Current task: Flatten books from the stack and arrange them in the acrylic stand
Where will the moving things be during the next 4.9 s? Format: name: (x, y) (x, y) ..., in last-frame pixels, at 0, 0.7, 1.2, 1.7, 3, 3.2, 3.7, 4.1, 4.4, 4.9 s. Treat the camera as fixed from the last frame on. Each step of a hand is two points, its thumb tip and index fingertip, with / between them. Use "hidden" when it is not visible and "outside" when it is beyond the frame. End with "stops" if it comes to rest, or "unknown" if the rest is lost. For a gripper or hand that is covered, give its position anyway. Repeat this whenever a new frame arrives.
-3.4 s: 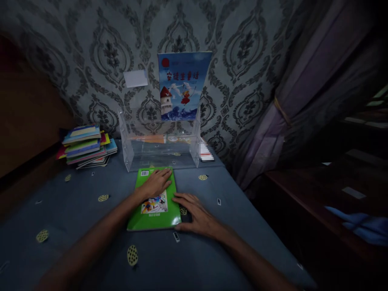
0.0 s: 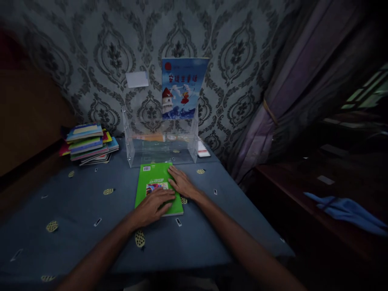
left hand: (171, 204)/(178, 198) (153, 192)/(150, 182) (153, 179)/(152, 171) (154, 179)/(154, 170) (146, 176)/(150, 169) (146, 177)/(150, 170) (148, 174)/(151, 170) (150, 174)/(154, 169) (151, 173)/(155, 171) (164, 173)/(166, 168)
right hand: (168, 180)/(166, 170) (169, 187)/(168, 175) (169, 185)/(168, 172) (168, 181)/(168, 170) (149, 182)/(147, 171) (149, 182)/(148, 170) (150, 182)/(150, 170) (153, 182)/(153, 170) (160, 181)/(162, 169) (173, 171)/(167, 166)

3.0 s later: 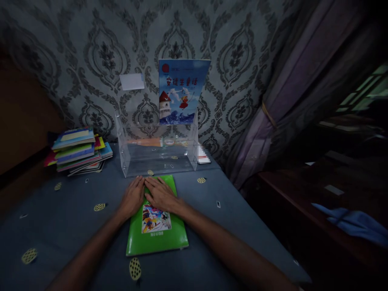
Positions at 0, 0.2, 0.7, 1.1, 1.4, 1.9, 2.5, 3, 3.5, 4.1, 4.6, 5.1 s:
left hand: (142, 187)/(146, 179) (142, 188)/(147, 180) (144, 185)/(147, 180) (146, 185)/(151, 178) (147, 184)/(151, 181) (162, 184)/(164, 177) (171, 183)/(175, 177) (171, 185)/(175, 180) (170, 191)/(177, 184) (173, 197)/(178, 189) (173, 202)/(180, 196) (171, 195)/(179, 190)
right hand: (145, 195)/(143, 182) (145, 195)/(144, 181) (146, 195)/(146, 181) (149, 195)/(150, 180) (158, 193)/(160, 179) (172, 181)/(165, 175) (174, 179)/(169, 172) (174, 197)/(169, 186) (174, 199)/(168, 190) (175, 207)/(169, 197) (177, 254)/(172, 214) (178, 242)/(172, 210)

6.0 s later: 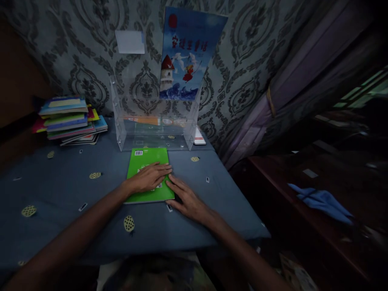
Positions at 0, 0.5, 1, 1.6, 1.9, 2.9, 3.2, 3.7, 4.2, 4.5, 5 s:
left hand: (165, 178)/(173, 172) (163, 183)/(172, 178) (163, 201)/(172, 193) (157, 213)/(168, 199) (134, 218)/(145, 200) (121, 220)/(133, 200) (119, 221)/(133, 200) (130, 202)/(132, 191) (136, 172)/(133, 163) (134, 171)/(135, 166) (166, 202)/(167, 189)
right hand: (166, 202)/(164, 181) (168, 201)/(165, 188) (173, 208)/(166, 198) (177, 207)/(167, 199) (176, 207)/(167, 198) (126, 175)/(123, 168) (133, 164)/(129, 156) (156, 165)/(155, 156) (159, 172)/(160, 162) (160, 172)/(160, 162) (165, 174)/(160, 168)

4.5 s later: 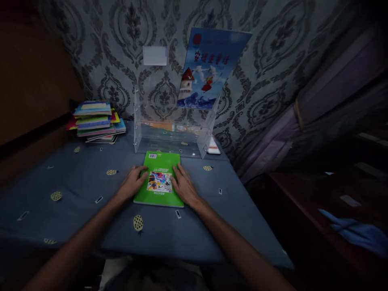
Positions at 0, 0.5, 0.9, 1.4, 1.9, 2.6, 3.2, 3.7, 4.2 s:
green picture book: (160, 178) (160, 178) (160, 178) (160, 178) (156, 184) (143, 178) (143, 179) (144, 184) (150, 173)
left hand: (146, 172)/(148, 168) (175, 208)/(177, 195) (174, 201)/(175, 194) (174, 203)/(176, 195) (164, 197)/(161, 203) (172, 180)/(173, 174) (175, 182)/(172, 176) (154, 172)/(145, 162) (160, 150)/(152, 153)
right hand: (171, 177)/(171, 167) (176, 179)/(172, 173) (180, 187)/(173, 184) (180, 189)/(174, 184) (166, 213)/(163, 200) (185, 176)/(177, 177) (180, 172)/(173, 169) (172, 181)/(169, 176) (179, 170)/(178, 161)

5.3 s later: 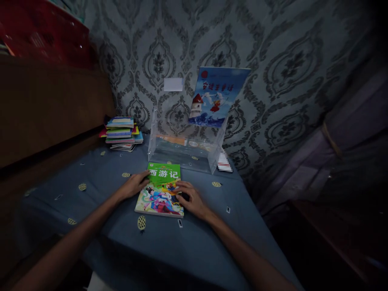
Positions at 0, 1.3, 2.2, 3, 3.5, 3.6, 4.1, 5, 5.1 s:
left hand: (149, 180)/(152, 174) (160, 168)/(164, 165) (176, 169)/(184, 168) (176, 171)/(185, 168) (175, 173)/(185, 172) (175, 173)/(185, 172) (173, 174)/(183, 175) (172, 177)/(184, 181) (173, 178)/(184, 183)
right hand: (177, 195)/(172, 192) (177, 183)/(175, 174) (178, 183)/(176, 174) (180, 183)/(177, 176) (184, 180)/(178, 176) (184, 181)/(178, 177) (187, 179)/(180, 173) (186, 181)/(180, 177) (185, 183)/(179, 179)

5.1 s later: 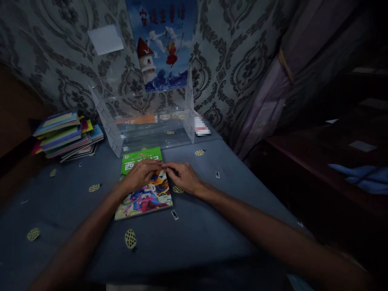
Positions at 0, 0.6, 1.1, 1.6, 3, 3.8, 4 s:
left hand: (152, 169)/(166, 169) (154, 175)/(166, 173) (155, 179)/(168, 177) (156, 182)/(168, 184) (157, 194)/(172, 195) (158, 215)/(172, 205) (156, 222)/(168, 207)
right hand: (167, 169)/(159, 167) (167, 174)/(160, 171) (168, 176)/(160, 174) (169, 180)/(161, 177) (172, 193)/(160, 190) (174, 202)/(159, 198) (174, 203)/(159, 200)

